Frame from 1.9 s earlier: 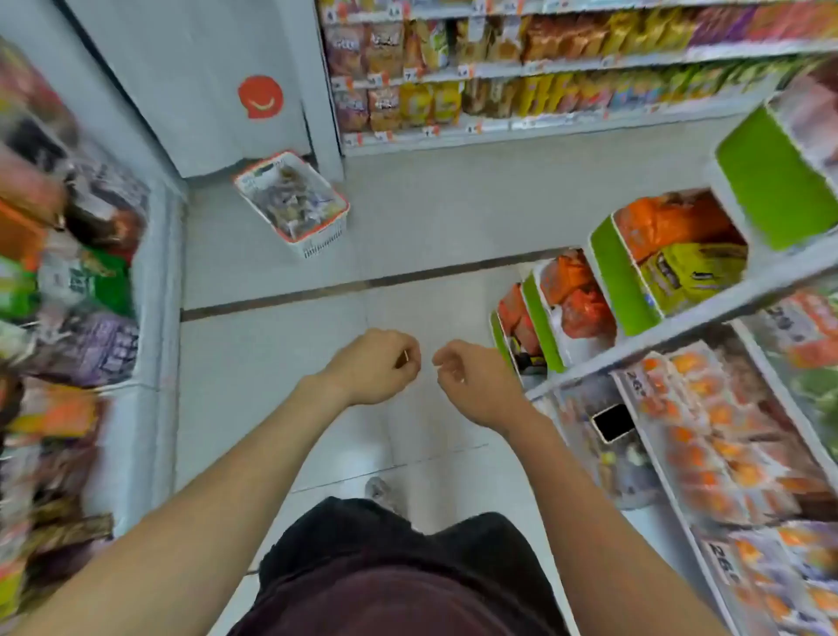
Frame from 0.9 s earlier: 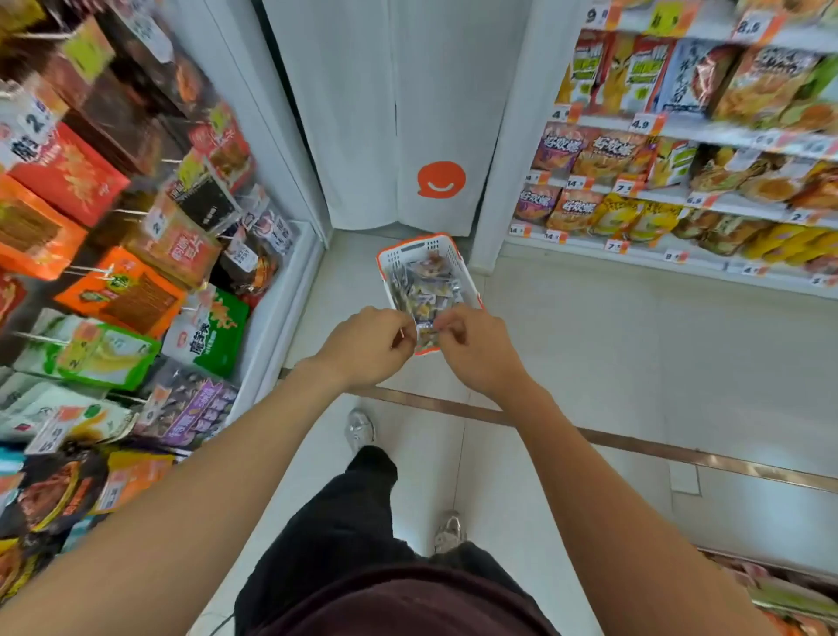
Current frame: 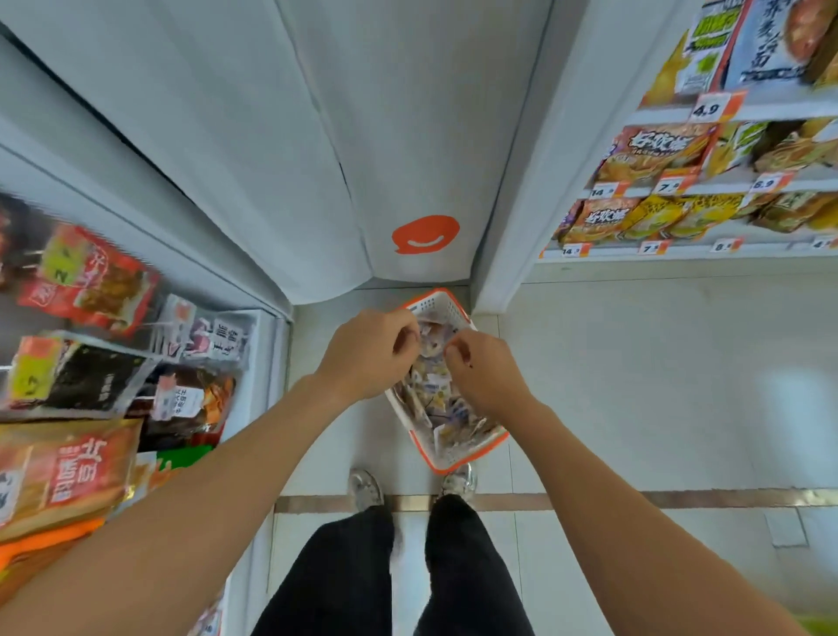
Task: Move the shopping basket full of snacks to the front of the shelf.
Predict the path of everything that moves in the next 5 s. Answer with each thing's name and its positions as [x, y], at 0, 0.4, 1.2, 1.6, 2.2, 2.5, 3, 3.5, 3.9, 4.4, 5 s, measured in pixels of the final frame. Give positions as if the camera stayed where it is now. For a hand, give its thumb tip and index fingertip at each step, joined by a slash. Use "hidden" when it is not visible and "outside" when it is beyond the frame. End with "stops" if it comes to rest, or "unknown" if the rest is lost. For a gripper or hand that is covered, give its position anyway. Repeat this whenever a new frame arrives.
white shopping basket with orange handles: [441, 382] [441, 382] [437, 375] [434, 378] [483, 433] [524, 553] outside outside outside outside outside
left hand: [410, 337]/[414, 345] [406, 306]/[399, 324] [398, 366]/[364, 365] [412, 364]/[369, 339] [475, 391]/[475, 322] [535, 503]/[560, 430] outside outside outside outside outside
right hand: [455, 349]/[457, 367] [449, 332]/[450, 336] [464, 359]/[477, 338] [465, 383]/[495, 349] [511, 459]/[586, 479] [558, 613]/outside outside outside outside outside outside

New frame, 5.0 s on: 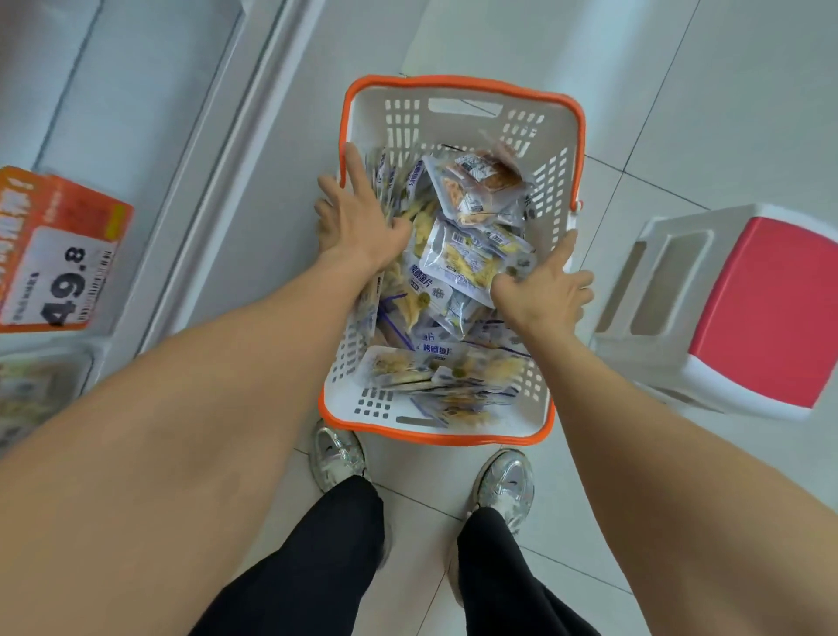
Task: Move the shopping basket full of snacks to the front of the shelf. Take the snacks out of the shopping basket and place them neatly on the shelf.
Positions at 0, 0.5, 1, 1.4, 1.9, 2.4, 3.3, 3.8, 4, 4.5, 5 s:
white shopping basket with orange handles: [452, 265] [452, 271] [452, 271] [452, 271] [452, 271] [452, 271] [452, 271] [452, 271] [452, 271] [461, 236] [441, 213]
left hand: [403, 220]/[348, 148] [470, 208]/[445, 195] unknown
right hand: [511, 278]/[579, 233] [489, 311]/[518, 250] unknown

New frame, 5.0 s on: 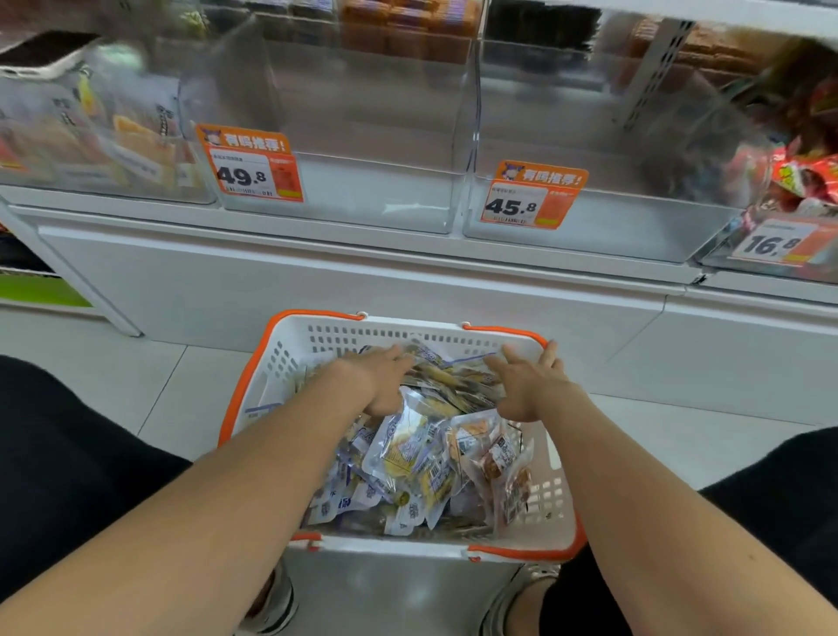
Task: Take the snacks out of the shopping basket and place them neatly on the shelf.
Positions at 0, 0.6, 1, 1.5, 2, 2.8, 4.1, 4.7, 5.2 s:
white shopping basket with orange handles: [403, 438] [373, 407] stops
clear packet of reddish shredded snack: [492, 454] [492, 454] [492, 454] [433, 377] [365, 351] [390, 327] [309, 123] [299, 97] [303, 91]
left hand: [387, 392]/[413, 353] [374, 415]/[385, 413] [413, 395]/[410, 394] [423, 365]/[421, 386] [340, 333]/[341, 343] [361, 332]/[347, 324] [262, 33]/[261, 88] [277, 101]/[240, 154] [277, 102]/[261, 150]
right hand: [498, 398]/[487, 357] [460, 439]/[454, 418] [447, 412]/[443, 407] [457, 346]/[455, 347] [379, 360]/[366, 312] [403, 375]/[397, 349] [304, 84]/[344, 79] [295, 79]/[302, 81] [318, 68]/[343, 29]

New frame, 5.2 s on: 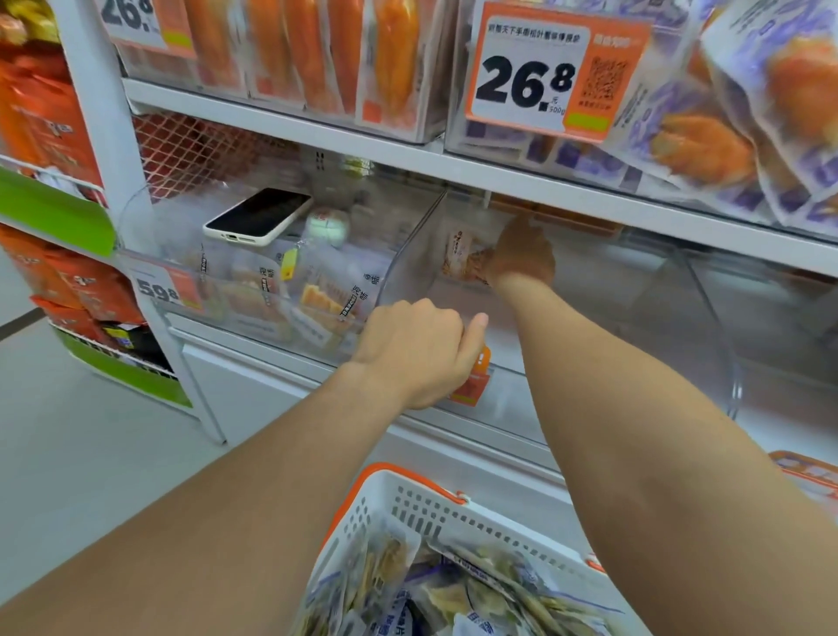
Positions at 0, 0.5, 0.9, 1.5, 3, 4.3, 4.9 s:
clear packet of reddish shredded snack: hidden hidden hidden hidden [557, 572] [548, 463] [488, 291]
left hand: [488, 315]/[445, 347] [483, 309]/[444, 348] [482, 310]/[442, 349] [495, 330]/[463, 317] outside/[595, 575] [500, 391]/[524, 399] [453, 379]/[453, 363]
right hand: [496, 248]/[530, 216] [490, 254]/[551, 222] [500, 264]/[547, 225] [537, 276]/[505, 272] [597, 584]/[584, 544] [600, 490]/[587, 465] [515, 284]/[514, 285]

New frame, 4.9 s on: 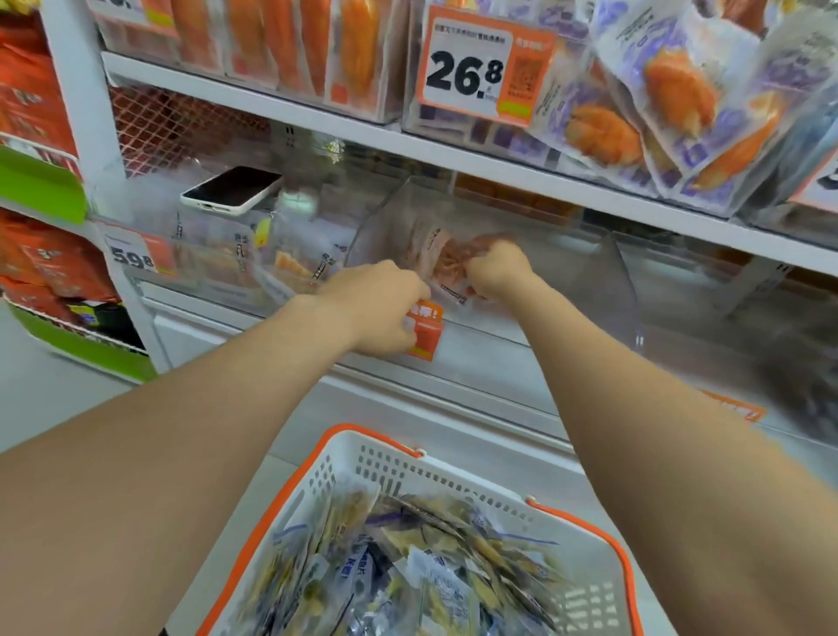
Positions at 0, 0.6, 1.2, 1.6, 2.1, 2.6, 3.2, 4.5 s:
clear packet of reddish shredded snack: [445, 266] [431, 256] stops
white and blue packet of yellow fish slices: [443, 589] [443, 589] [443, 589] [443, 589] [443, 589] [440, 531] [587, 426] [625, 292]
left hand: [409, 332]/[409, 317] [415, 334]/[399, 314] [411, 332]/[398, 314] [437, 325]/[444, 268] [446, 592]/[447, 551] [450, 521]/[481, 501] [586, 399]/[603, 391] [658, 347]/[643, 351]
right hand: [468, 259]/[467, 261] [445, 245]/[477, 237] [443, 231]/[475, 230] [515, 315]/[495, 319] outside/[460, 584] [483, 588]/[494, 588] [661, 454]/[663, 461] [666, 258]/[652, 263]

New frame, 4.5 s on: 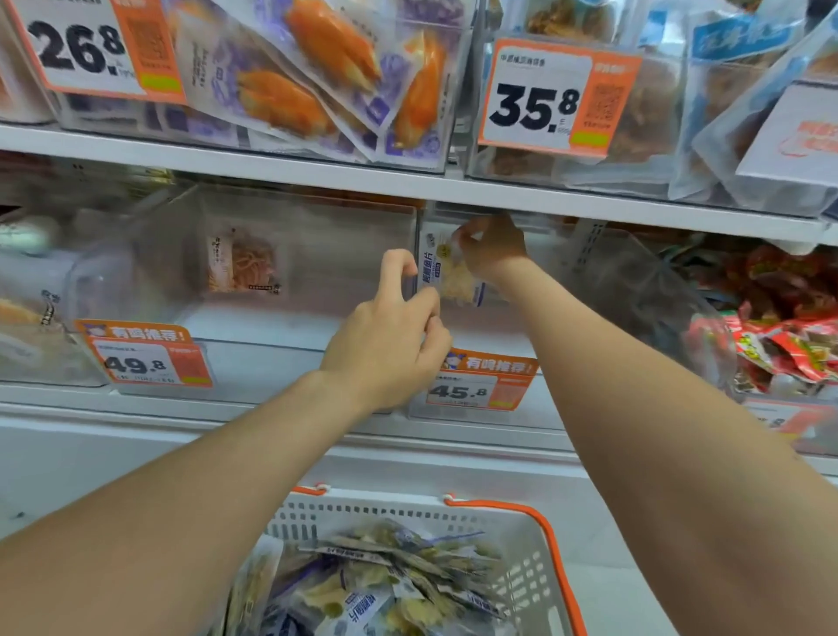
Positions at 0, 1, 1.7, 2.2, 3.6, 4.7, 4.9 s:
white and blue packet of yellow fish slices: hidden hidden hidden outside [412, 469] [485, 316] [497, 269]
left hand: [435, 319]/[425, 327] [436, 315]/[424, 331] [439, 326]/[418, 335] [418, 593]/[393, 577] [404, 354]/[417, 359] [388, 283]/[404, 314] [433, 318]/[406, 294]
right hand: [466, 225]/[462, 233] [469, 259]/[460, 244] [473, 257]/[476, 292] [458, 516]/[467, 518] [459, 456]/[445, 451] [510, 313]/[514, 323] [522, 279]/[527, 278]

